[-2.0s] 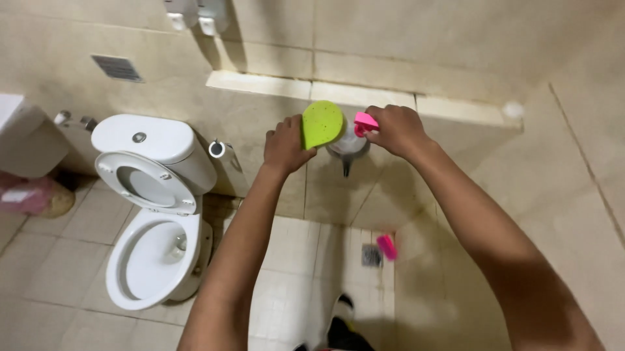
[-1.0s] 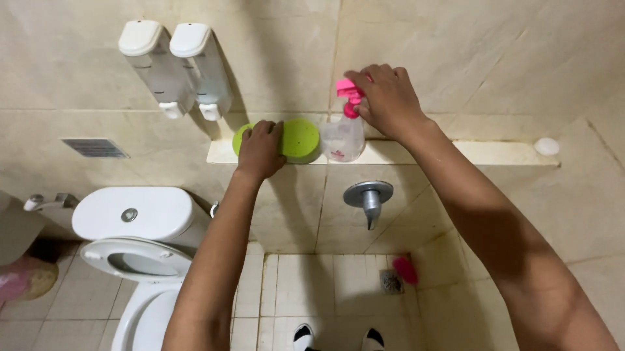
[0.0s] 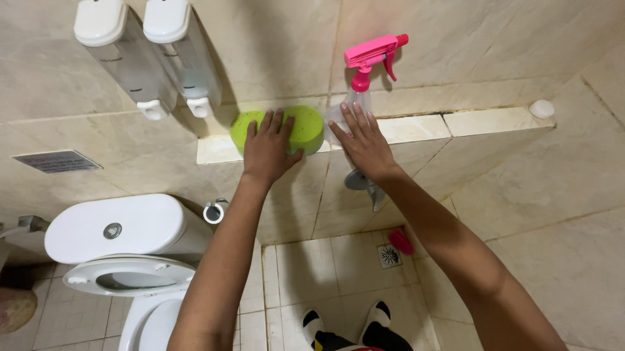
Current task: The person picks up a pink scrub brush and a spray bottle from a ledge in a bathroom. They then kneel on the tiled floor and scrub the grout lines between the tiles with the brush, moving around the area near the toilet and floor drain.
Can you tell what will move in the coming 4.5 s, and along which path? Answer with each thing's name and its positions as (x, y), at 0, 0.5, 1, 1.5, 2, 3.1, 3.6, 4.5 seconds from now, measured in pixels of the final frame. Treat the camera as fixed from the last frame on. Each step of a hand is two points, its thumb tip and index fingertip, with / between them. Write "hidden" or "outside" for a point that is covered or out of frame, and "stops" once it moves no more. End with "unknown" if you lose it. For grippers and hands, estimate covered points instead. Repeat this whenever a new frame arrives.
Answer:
left hand: (300, 152)/(290, 115) (312, 156)/(301, 117) (345, 177)/(342, 147) (419, 197)/(416, 173) (420, 252)/(414, 228) (380, 274)/(376, 259) (372, 279)/(371, 266) (352, 282)/(350, 268)
right hand: (347, 141)/(331, 120) (344, 155)/(334, 128) (344, 170)/(334, 147) (410, 187)/(404, 173) (418, 240)/(410, 232) (393, 265)/(391, 254) (397, 256)/(400, 247) (398, 251)/(401, 241)

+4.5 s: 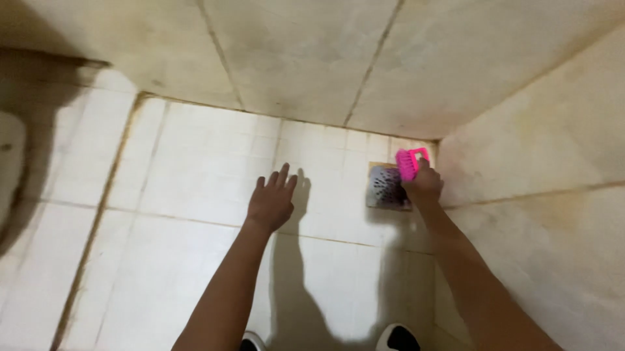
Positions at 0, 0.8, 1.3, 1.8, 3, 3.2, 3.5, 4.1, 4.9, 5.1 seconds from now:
pink scrub brush: (411, 163) (294, 246) (247, 241) (241, 235) (226, 228) (235, 227) (225, 243) (214, 217) (199, 213) (197, 215)
small dark clip-like piece: hidden (311, 215) (261, 221) (268, 216) (288, 184) (294, 181) stops
left hand: (283, 203)/(291, 175) (283, 254)/(277, 239) (235, 236)/(235, 226) (234, 233)/(239, 226) (211, 234)/(214, 225) (224, 234)/(226, 227) (225, 246)/(220, 232) (214, 229)/(208, 210) (197, 222)/(196, 208) (195, 224)/(194, 213)
right hand: (406, 180)/(419, 163) (310, 249)/(295, 244) (257, 242)/(244, 218) (272, 225)/(262, 215) (294, 189)/(290, 179) (263, 235)/(244, 209) (248, 257)/(228, 228) (232, 216)/(220, 201) (216, 214)/(204, 196) (215, 219)/(204, 200)

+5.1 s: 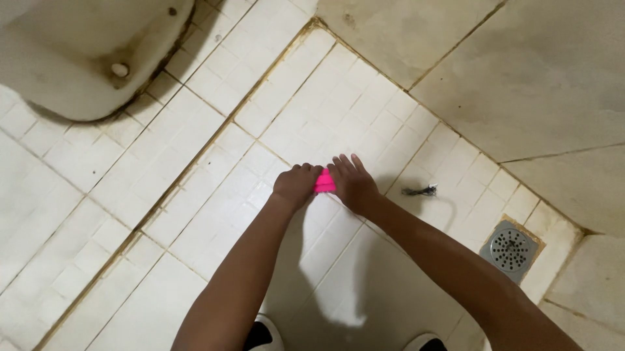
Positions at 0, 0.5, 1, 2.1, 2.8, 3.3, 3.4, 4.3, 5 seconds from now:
pink scrub brush: (324, 180) (293, 193) (268, 236) (275, 241) (245, 244) (248, 243) (246, 246) (227, 239) (229, 244)
left hand: (314, 186)/(316, 173) (277, 202)/(279, 188) (250, 250)/(253, 229) (259, 249)/(260, 232) (228, 247)/(229, 234) (230, 252)/(229, 238) (229, 257)/(225, 242) (217, 253)/(214, 233) (221, 258)/(216, 236)
right hand: (330, 189)/(331, 165) (305, 201)/(300, 173) (286, 230)/(277, 218) (293, 250)/(286, 226) (257, 257)/(256, 228) (262, 256)/(262, 230) (262, 257)/(261, 232) (240, 239)/(223, 215) (242, 245)/(223, 223)

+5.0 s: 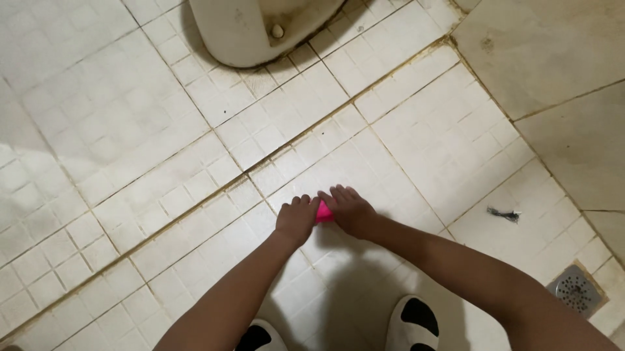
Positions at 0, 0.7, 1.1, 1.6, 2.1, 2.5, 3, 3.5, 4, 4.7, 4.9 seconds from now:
pink scrub brush: (323, 211) (325, 196) (325, 208) (332, 205) (330, 198) (330, 194) (332, 203) (328, 207) (335, 204) (332, 197) (333, 190)
left hand: (313, 221)/(314, 200) (312, 200)/(314, 183) (314, 215)/(317, 194) (317, 211)/(321, 187) (316, 203)/(317, 178) (316, 197)/(317, 171) (317, 212)/(319, 182) (319, 218)/(321, 188) (320, 213)/(326, 189) (317, 204)/(324, 177) (318, 194)/(323, 169)
right hand: (334, 215)/(324, 190) (338, 201)/(326, 176) (337, 217)/(328, 188) (345, 214)/(335, 185) (341, 206)/(330, 176) (340, 196)/(329, 170) (341, 208)/(330, 181) (341, 209)/(331, 186) (350, 211)/(338, 185) (345, 201)/(333, 175) (345, 194)/(334, 168)

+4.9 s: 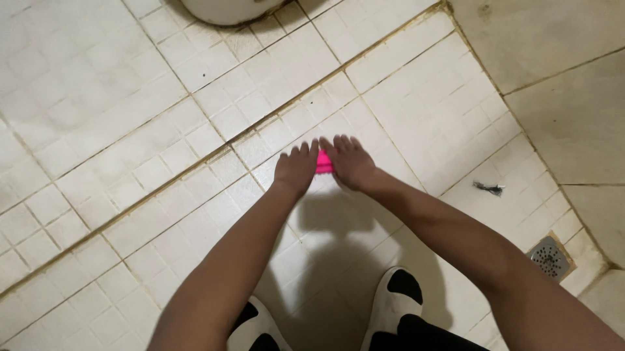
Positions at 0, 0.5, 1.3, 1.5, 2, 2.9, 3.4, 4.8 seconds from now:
pink scrub brush: (323, 162) (326, 159) (327, 183) (326, 165) (327, 173) (330, 181) (328, 177) (326, 162)
left hand: (308, 166)/(313, 139) (310, 169)/(316, 144) (311, 188)/(318, 164) (311, 172)/(318, 147) (309, 181)/(317, 152) (313, 190)/(319, 162) (310, 183)/(316, 157) (307, 170)/(312, 152)
right hand: (335, 166)/(325, 139) (337, 165)/(325, 137) (343, 190)/(330, 163) (340, 173)/(327, 144) (339, 177)/(326, 149) (341, 187)/(329, 160) (338, 182)/(328, 155) (343, 168)/(335, 143)

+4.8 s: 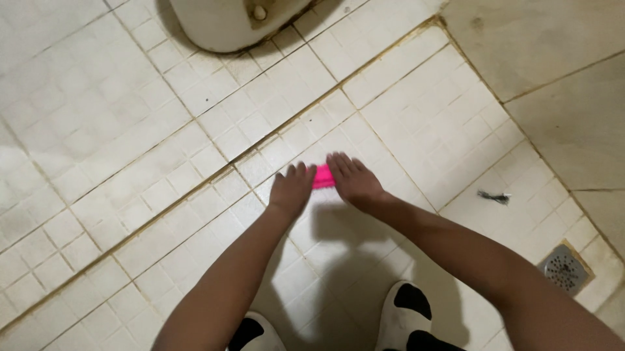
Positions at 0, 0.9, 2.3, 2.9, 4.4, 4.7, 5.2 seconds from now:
pink scrub brush: (323, 176) (322, 191) (322, 166) (323, 170) (322, 175) (324, 189) (323, 185)
left hand: (305, 186)/(310, 167) (308, 200)/(312, 183) (308, 172)/(312, 148) (309, 176)/(312, 154) (304, 183)/(314, 162) (308, 196)/(317, 178) (307, 192)/(313, 174)
right hand: (341, 182)/(332, 157) (338, 194)/(334, 171) (335, 168)/(331, 144) (335, 175)/(334, 149) (337, 180)/(332, 158) (339, 194)/(335, 171) (339, 187)/(335, 165)

